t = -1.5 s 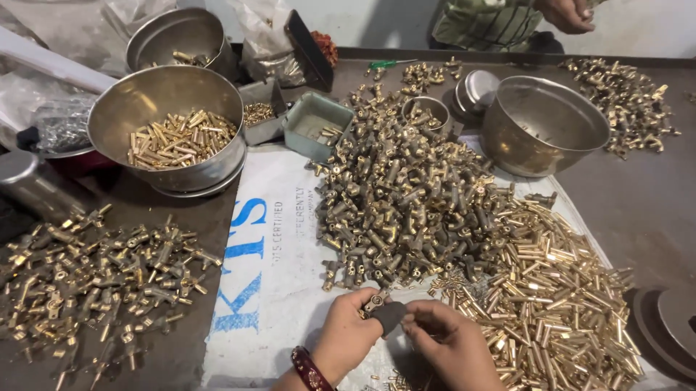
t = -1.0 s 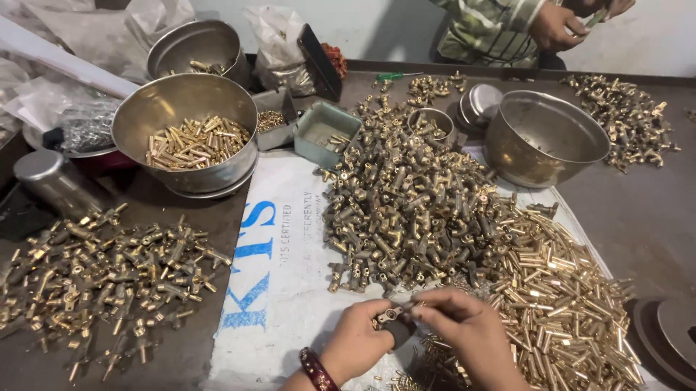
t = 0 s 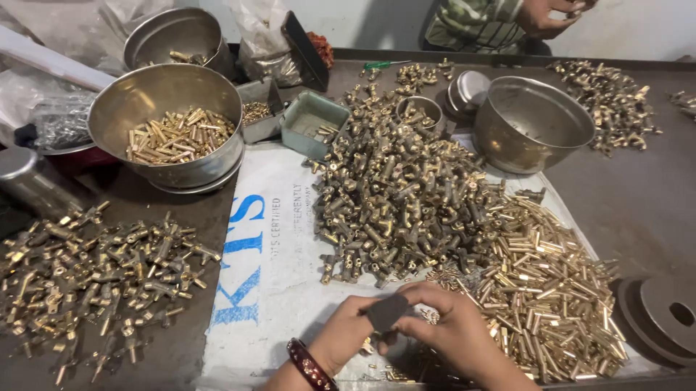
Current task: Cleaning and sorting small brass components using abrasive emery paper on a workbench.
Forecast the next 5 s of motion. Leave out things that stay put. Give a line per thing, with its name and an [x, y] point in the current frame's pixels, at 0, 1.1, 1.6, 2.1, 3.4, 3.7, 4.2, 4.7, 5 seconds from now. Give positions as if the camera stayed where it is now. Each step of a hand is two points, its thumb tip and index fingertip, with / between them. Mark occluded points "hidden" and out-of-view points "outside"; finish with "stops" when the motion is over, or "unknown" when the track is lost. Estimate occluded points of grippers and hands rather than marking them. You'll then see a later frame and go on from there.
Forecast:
dark emery paper piece: [387, 312] [361, 283] [365, 288] [307, 248] [377, 297] [389, 309] [362, 288] [400, 324] [397, 321]
brass valve body: [375, 337] [360, 317] [360, 317] hidden hidden hidden hidden hidden hidden
left hand: [395, 313]/[404, 323] [362, 284]/[378, 299] [358, 296]/[373, 294] [304, 268]/[305, 238] [379, 302]/[380, 278] [385, 311]/[389, 271] [368, 275]/[390, 262] [408, 324]/[421, 307] [402, 323]/[413, 304]
right hand: [403, 317]/[402, 303] [383, 309]/[382, 299] [380, 315]/[388, 307] [468, 260]/[479, 233] [412, 317]/[417, 309] [412, 317]/[414, 298] [404, 325]/[394, 298] [423, 306]/[424, 289] [418, 310]/[421, 302]

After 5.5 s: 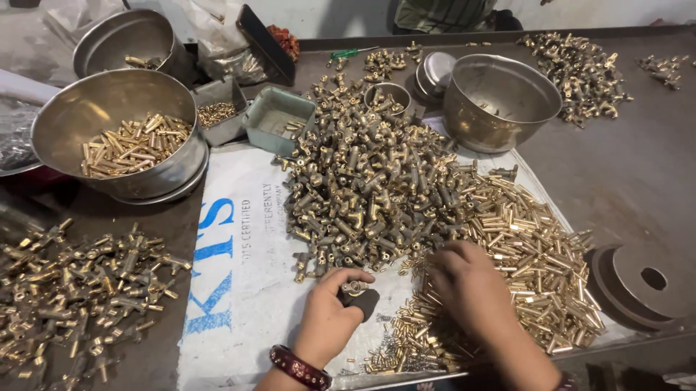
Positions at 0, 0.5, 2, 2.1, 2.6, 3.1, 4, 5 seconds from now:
dark emery paper piece: [363, 303] [374, 317] [367, 297] [354, 288] [355, 286] [350, 278] [358, 288] [314, 314]
brass valve body: [353, 289] [366, 302] [369, 316] [358, 309] [359, 305] [356, 303] [365, 312] hidden
left hand: [368, 301]/[370, 282] [369, 323]/[387, 296] [373, 295]/[381, 311] [365, 284]/[373, 308] [355, 276]/[372, 306] [351, 273]/[370, 303] [360, 285]/[376, 304] [319, 317]/[331, 331]
right hand: [432, 271]/[427, 253] [443, 281]/[449, 271] [398, 300]/[392, 287] [414, 279]/[415, 270] [407, 323]/[412, 310] [414, 315]/[418, 303] [384, 309]/[387, 299] [446, 375]/[438, 370]

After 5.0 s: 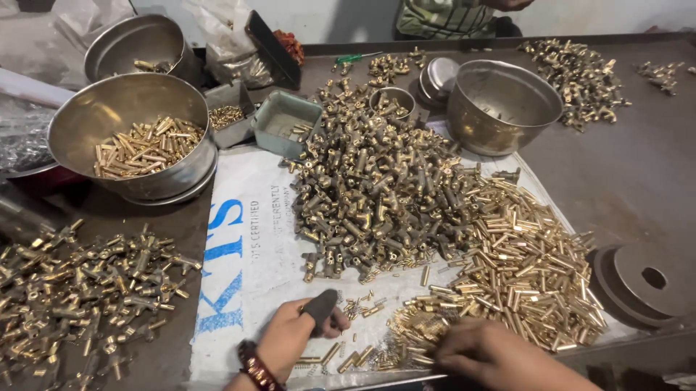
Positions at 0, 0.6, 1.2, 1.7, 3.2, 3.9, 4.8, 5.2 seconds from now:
dark emery paper piece: [320, 307] [292, 321] [294, 263] [351, 284] [368, 300] [370, 314] [371, 315] [364, 306]
brass valve body: hidden hidden hidden hidden [358, 291] [366, 294] [368, 299] [360, 328]
left hand: [325, 311]/[336, 324] [286, 327]/[294, 336] [293, 265]/[306, 282] [346, 288]/[369, 271] [376, 303]/[385, 290] [369, 311]/[380, 288] [372, 316]/[384, 298] [380, 309]/[386, 318]
right hand: [449, 368]/[440, 364] [394, 324]/[392, 281] [459, 247]/[466, 233] [447, 249]/[458, 232] [404, 298]/[398, 277] [382, 296]/[385, 288] [388, 285]/[383, 282] [385, 306]/[384, 292]

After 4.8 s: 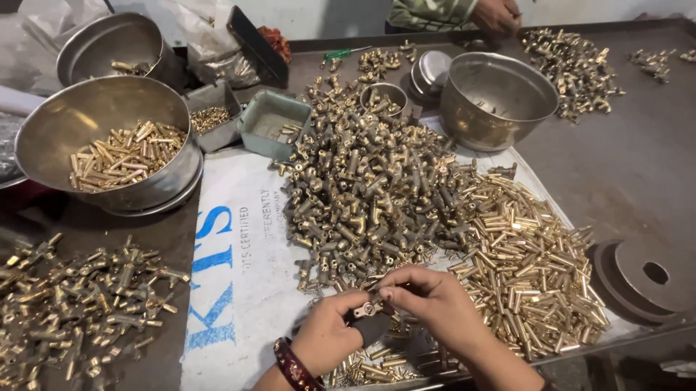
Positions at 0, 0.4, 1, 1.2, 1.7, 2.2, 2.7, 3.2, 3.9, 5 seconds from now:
dark emery paper piece: [371, 326] [364, 317] [325, 279] [323, 279] [327, 285] [322, 291] [334, 302] [349, 310] [252, 269] [368, 320]
brass valve body: [368, 310] [361, 340] [337, 301] [335, 298] [339, 303] [343, 314] [350, 324] [355, 340] hidden hidden
left hand: [373, 327]/[383, 307] [380, 320]/[386, 329] [332, 269]/[353, 295] [327, 266]/[350, 290] [334, 277]/[356, 293] [323, 278]/[357, 307] [338, 287]/[367, 314] [352, 301]/[369, 316] [252, 284]/[249, 258] [358, 321]/[367, 292]
right hand: [387, 295]/[382, 292] [386, 318]/[384, 303] [425, 321]/[417, 303] [431, 332]/[419, 316] [424, 319]/[421, 307] [404, 311]/[406, 303] [377, 321]/[367, 305] [372, 332]/[375, 323] [409, 321]/[412, 309] [396, 302]/[393, 287]

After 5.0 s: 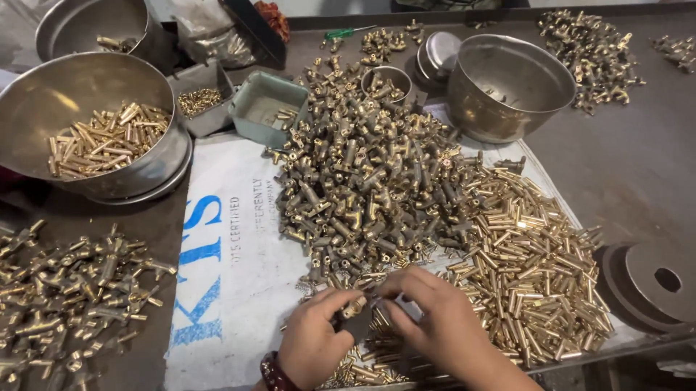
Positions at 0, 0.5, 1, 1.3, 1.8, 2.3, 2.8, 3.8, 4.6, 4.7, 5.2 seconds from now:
dark emery paper piece: [357, 324] [354, 326] [362, 321] [366, 334] [346, 321] [334, 300] [326, 292] [341, 308] [332, 309] [338, 311] [349, 323]
brass valve body: [352, 307] [350, 307] [354, 305] [360, 315] [351, 343] [338, 323] [338, 313] [339, 333] hidden hidden hidden
left hand: [346, 324]/[357, 294] [354, 335]/[366, 314] [355, 329]/[370, 307] [357, 340]/[373, 308] [355, 311]/[367, 328] [342, 291]/[356, 314] [332, 286]/[348, 320] [353, 304]/[359, 329] [334, 295]/[353, 286] [343, 306]/[359, 297] [357, 316]/[367, 304]
right hand: [386, 308]/[384, 292] [378, 315]/[369, 297] [383, 283]/[385, 262] [386, 300]/[381, 287] [365, 334]/[358, 311] [397, 297]/[383, 285] [384, 289]/[391, 285] [452, 231]/[464, 214] [393, 294]/[387, 281] [396, 294]/[390, 279] [395, 288]/[394, 274]

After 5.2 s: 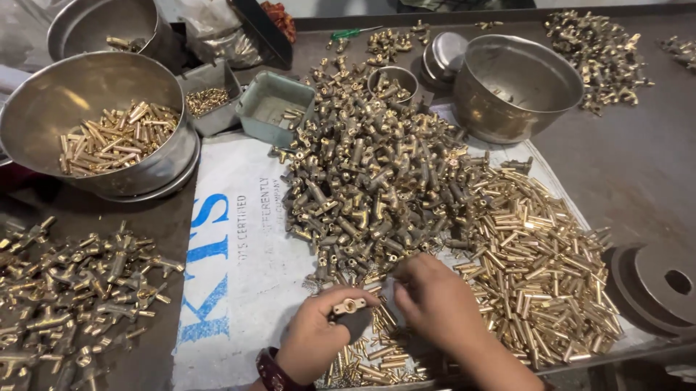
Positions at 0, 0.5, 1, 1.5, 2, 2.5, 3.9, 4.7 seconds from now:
dark emery paper piece: [355, 323] [360, 333] [341, 303] [346, 312] [357, 317] [369, 331] [341, 298] [330, 288]
brass valve body: [348, 306] [351, 313] [329, 289] [336, 297] [349, 301] [364, 314] [341, 325] [339, 319]
left hand: [363, 316]/[373, 304] [362, 332]/[369, 317] [340, 307]/[355, 284] [353, 309]/[362, 293] [360, 322]/[367, 300] [362, 335]/[377, 307] [342, 301]/[359, 303] [332, 278]/[351, 305]
right hand: [400, 289]/[400, 275] [376, 308]/[371, 301] [392, 295]/[389, 288] [413, 295]/[416, 281] [385, 300]/[372, 275] [385, 297]/[374, 281] [393, 307]/[387, 296] [362, 311]/[359, 298]

